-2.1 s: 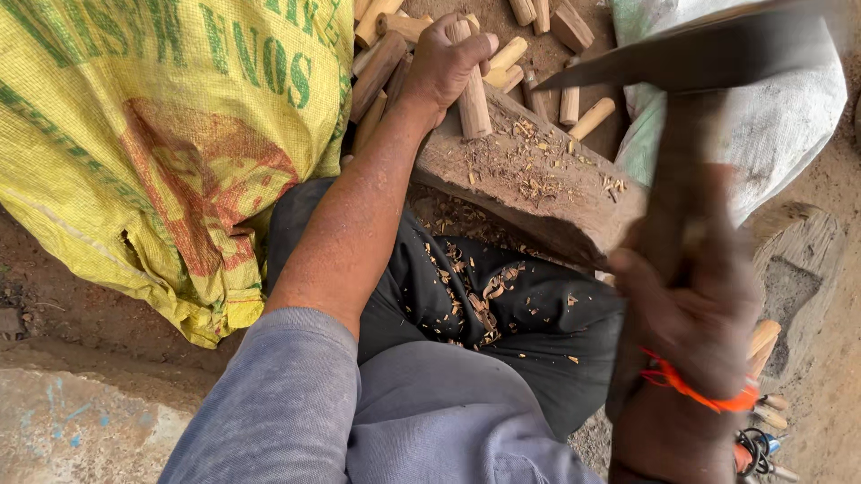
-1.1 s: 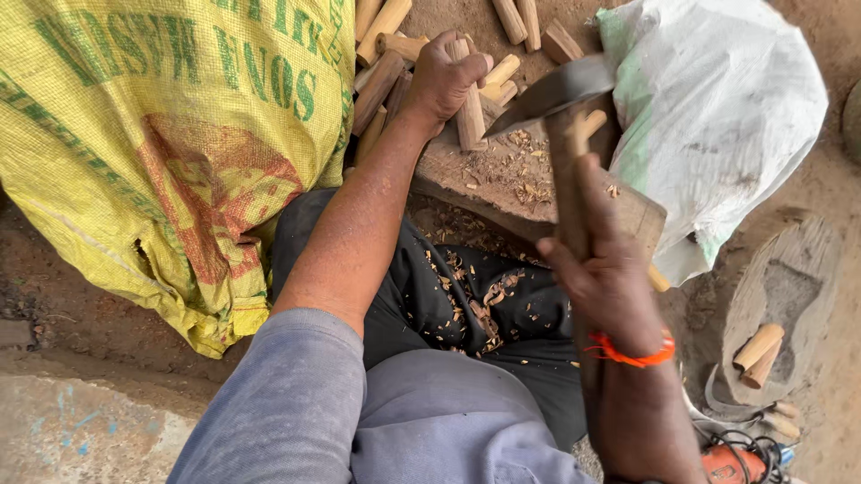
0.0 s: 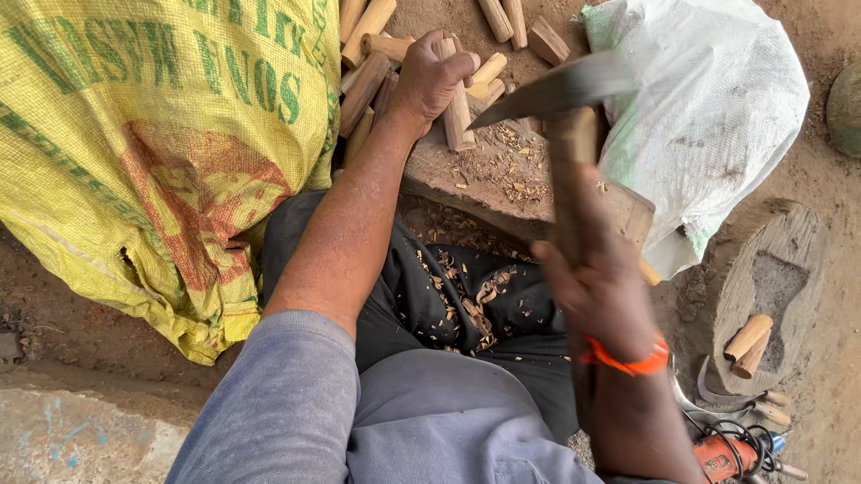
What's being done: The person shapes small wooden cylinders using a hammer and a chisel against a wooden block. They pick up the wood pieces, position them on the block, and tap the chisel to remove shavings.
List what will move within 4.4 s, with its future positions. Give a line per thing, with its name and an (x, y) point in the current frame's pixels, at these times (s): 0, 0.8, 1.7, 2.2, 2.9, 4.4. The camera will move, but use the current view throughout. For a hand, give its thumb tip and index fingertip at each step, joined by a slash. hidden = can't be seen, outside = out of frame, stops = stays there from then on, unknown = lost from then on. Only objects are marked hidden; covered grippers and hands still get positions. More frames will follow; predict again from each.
adze hammer with wooden handle: (576, 202) (776, 275) (701, 209) (552, 219) (725, 229) (658, 226)
left hand: (472, 67)/(463, 48) (465, 53)/(453, 48) (465, 49)/(456, 48) (465, 46)/(460, 41) (466, 58)/(462, 49) (466, 67)/(468, 53)
right hand: (552, 249)/(594, 169) (593, 262)/(673, 179) (616, 260)/(716, 186) (533, 260)/(564, 185) (604, 268)/(695, 190) (591, 258)/(611, 217)

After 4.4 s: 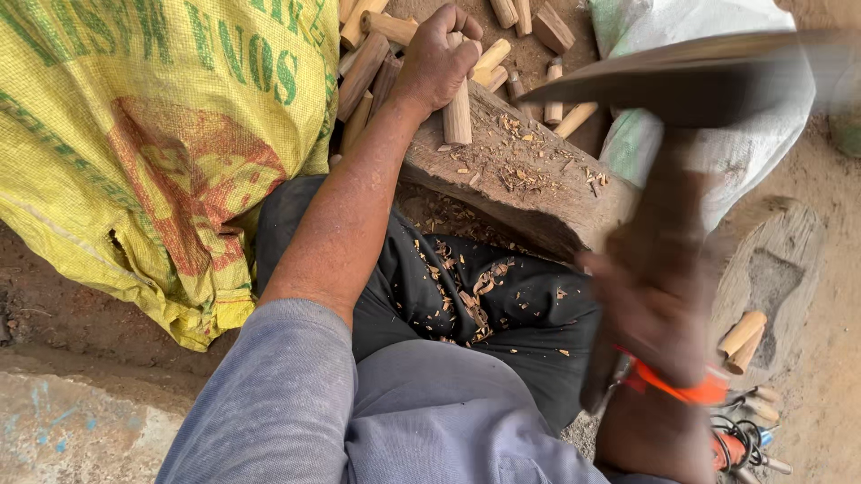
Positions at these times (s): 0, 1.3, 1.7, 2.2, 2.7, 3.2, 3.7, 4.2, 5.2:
adze hammer with wooden handle: (666, 222) (548, 223) (617, 211) (529, 197) (557, 205) (544, 199) (667, 216) (769, 229) (579, 213)
right hand: (596, 251)/(619, 211) (528, 257)/(560, 182) (561, 262)/(618, 180) (511, 238)/(531, 160) (540, 239)/(585, 154) (523, 231)/(550, 155) (576, 252)/(632, 189) (601, 254)/(662, 196) (559, 246)/(607, 161)

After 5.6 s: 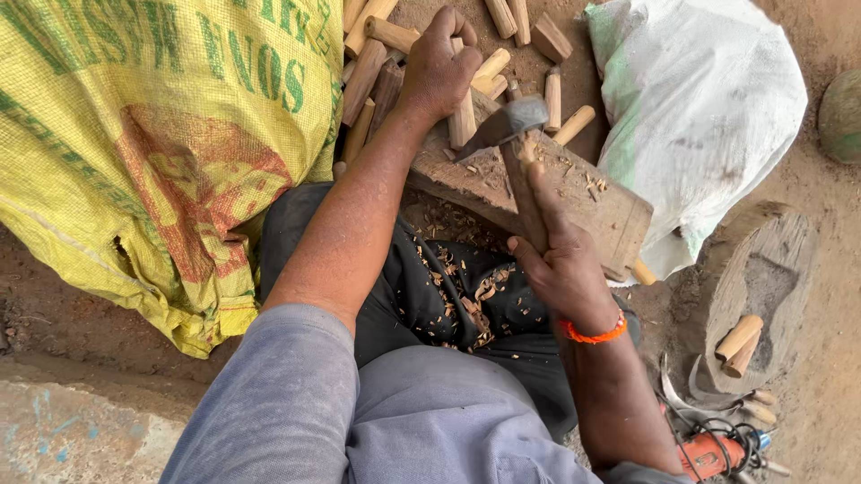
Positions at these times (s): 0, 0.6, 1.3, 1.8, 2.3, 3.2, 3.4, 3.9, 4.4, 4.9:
adze hammer with wooden handle: (530, 208) (698, 222) (760, 252) (737, 231) (591, 235) (649, 245) (603, 241) (563, 257) (588, 315) (588, 315)
pinkish-brown wooden cylinder: (460, 100) (450, 102) (452, 101) (455, 101) (435, 67) (504, 134) (483, 104) (398, 53) hidden hidden
yellow wooden cylinder with dark tip: (643, 273) (643, 273) (643, 273) (643, 273) (643, 273) (643, 273) (643, 273) (643, 273) (643, 273) (614, 275)
left hand: (467, 56)/(465, 43) (466, 53)/(455, 53) (466, 56)/(453, 58) (470, 53)/(457, 57) outside/(425, 7) (535, 151)/(521, 131) (521, 114)/(497, 101) (408, 41)/(392, 32) (351, 180)/(335, 154) (328, 195)/(304, 175)
right hand: (520, 241)/(540, 162) (617, 265)/(715, 200) (591, 262)/(628, 220) (619, 269)/(750, 218) (555, 239)/(611, 169) (608, 236)/(669, 158) (558, 256)/(613, 181) (529, 282)/(567, 226) (639, 312)/(673, 294) (600, 297)/(632, 271)

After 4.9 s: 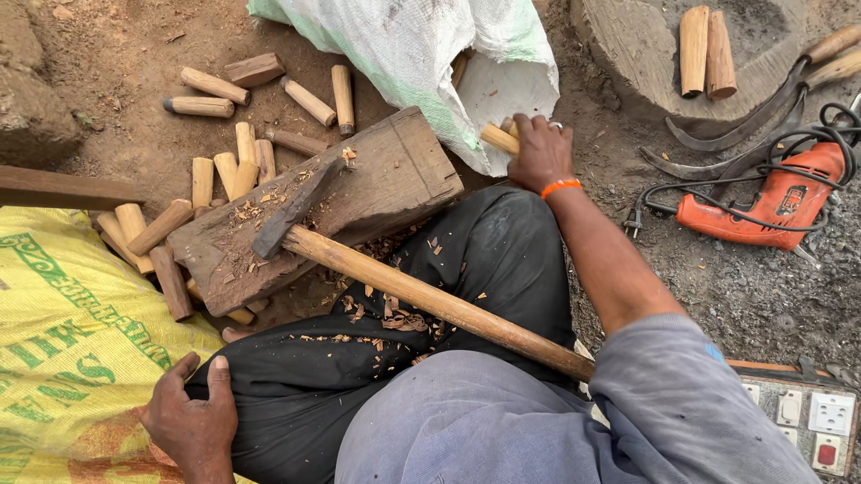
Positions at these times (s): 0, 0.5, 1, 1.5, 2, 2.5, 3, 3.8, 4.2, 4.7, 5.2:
adze hammer with wooden handle: (401, 285) (401, 285) (401, 285) (401, 285) (360, 251) (376, 215) (361, 219) (308, 241) (284, 236) (277, 244) (277, 247)
tan wooden cylinder: (503, 140) (541, 81) (361, 17) (341, 205) (288, 257) (205, 207) (205, 199) (219, 214) (211, 213) (209, 219) (206, 221)
yellow wooden cylinder with dark tip: (517, 128) (509, 86) (301, 90) (229, 122) stops
left hand: (221, 362)/(195, 368) (215, 359)/(190, 362) (224, 334)/(199, 335) (271, 326)/(252, 312) (298, 294)/(281, 269) (183, 190)/(166, 194) (137, 177)/(178, 156) (184, 189)/(199, 191) (175, 191)/(193, 191) (174, 201)/(193, 203) (171, 200)/(188, 201)
right hand: (521, 160)/(518, 112) (519, 109)/(510, 29) (336, 41)/outside (366, 201)/(321, 166) (358, 254)/(335, 196) (381, 249)/(340, 181) (364, 252)/(324, 176) (316, 268)/(241, 214) (303, 264)/(215, 212) (296, 275)/(219, 227) (294, 280)/(219, 229)

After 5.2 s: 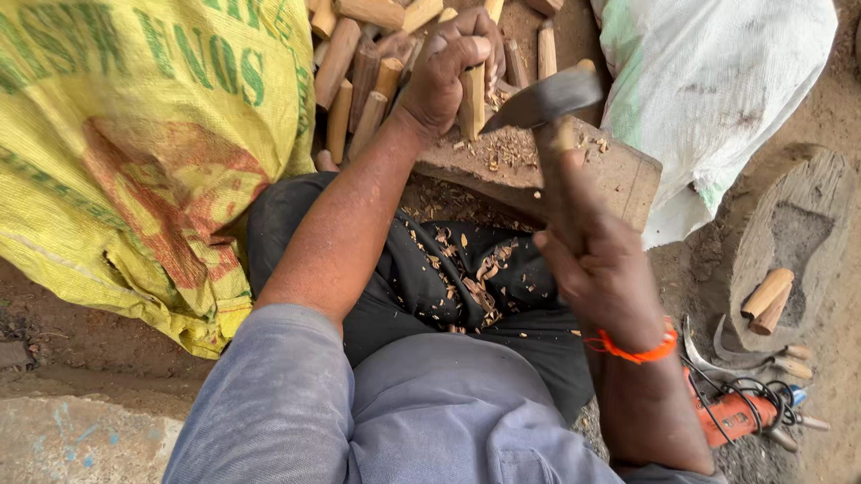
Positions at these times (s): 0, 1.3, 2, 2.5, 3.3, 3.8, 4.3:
adze hammer with wooden handle: (568, 202) (591, 213) (590, 222) (573, 214) (638, 228) (625, 226) (576, 218)
tan wooden cylinder: (472, 91) (483, 96) (487, 96) (492, 101) (494, 108) stops
left hand: (485, 50)/(488, 64) (509, 60)/(511, 67) (511, 67)/(511, 76) (520, 64)/(514, 68) (525, 68)/(514, 81) stops
right hand: (543, 236)/(573, 150) (567, 239)/(612, 149) (554, 246)/(594, 162) (555, 244)/(594, 162) (584, 246)/(662, 163) (584, 242)/(648, 158) (554, 242)/(591, 164)

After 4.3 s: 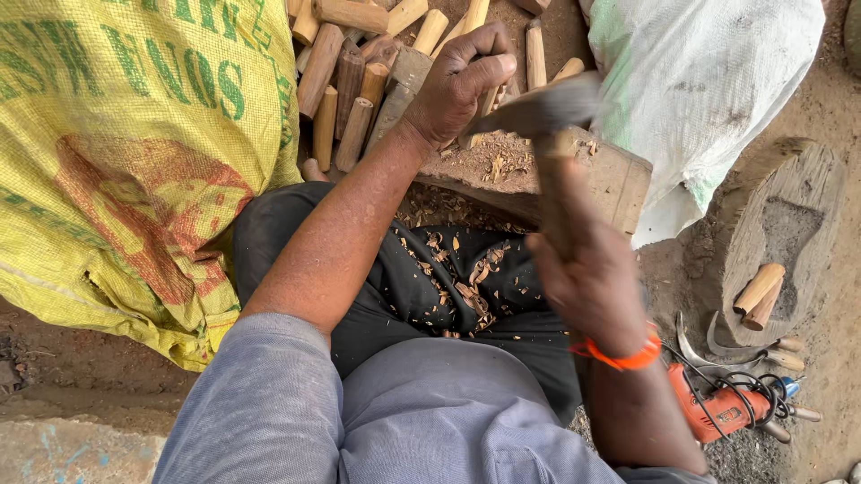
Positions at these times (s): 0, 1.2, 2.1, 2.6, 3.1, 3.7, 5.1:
adze hammer with wooden handle: (565, 215) (610, 218) (616, 215) (620, 221) (612, 233) (535, 215) (564, 219)
tan wooden cylinder: (480, 105) (477, 100) (471, 95) (471, 101) (472, 107) (472, 106) (474, 80)
left hand: (508, 58)/(498, 72) (506, 67)/(503, 76) (493, 56)/(493, 77) (493, 58)/(491, 82) (495, 68)/(497, 89) (495, 66)/(495, 85) (491, 21)/(499, 31)
right hand: (543, 239)/(579, 161) (569, 241)/(632, 157) (571, 239)/(636, 154) (575, 242)/(639, 156) (565, 247)/(626, 165) (530, 243)/(553, 161) (544, 239)/(573, 162)

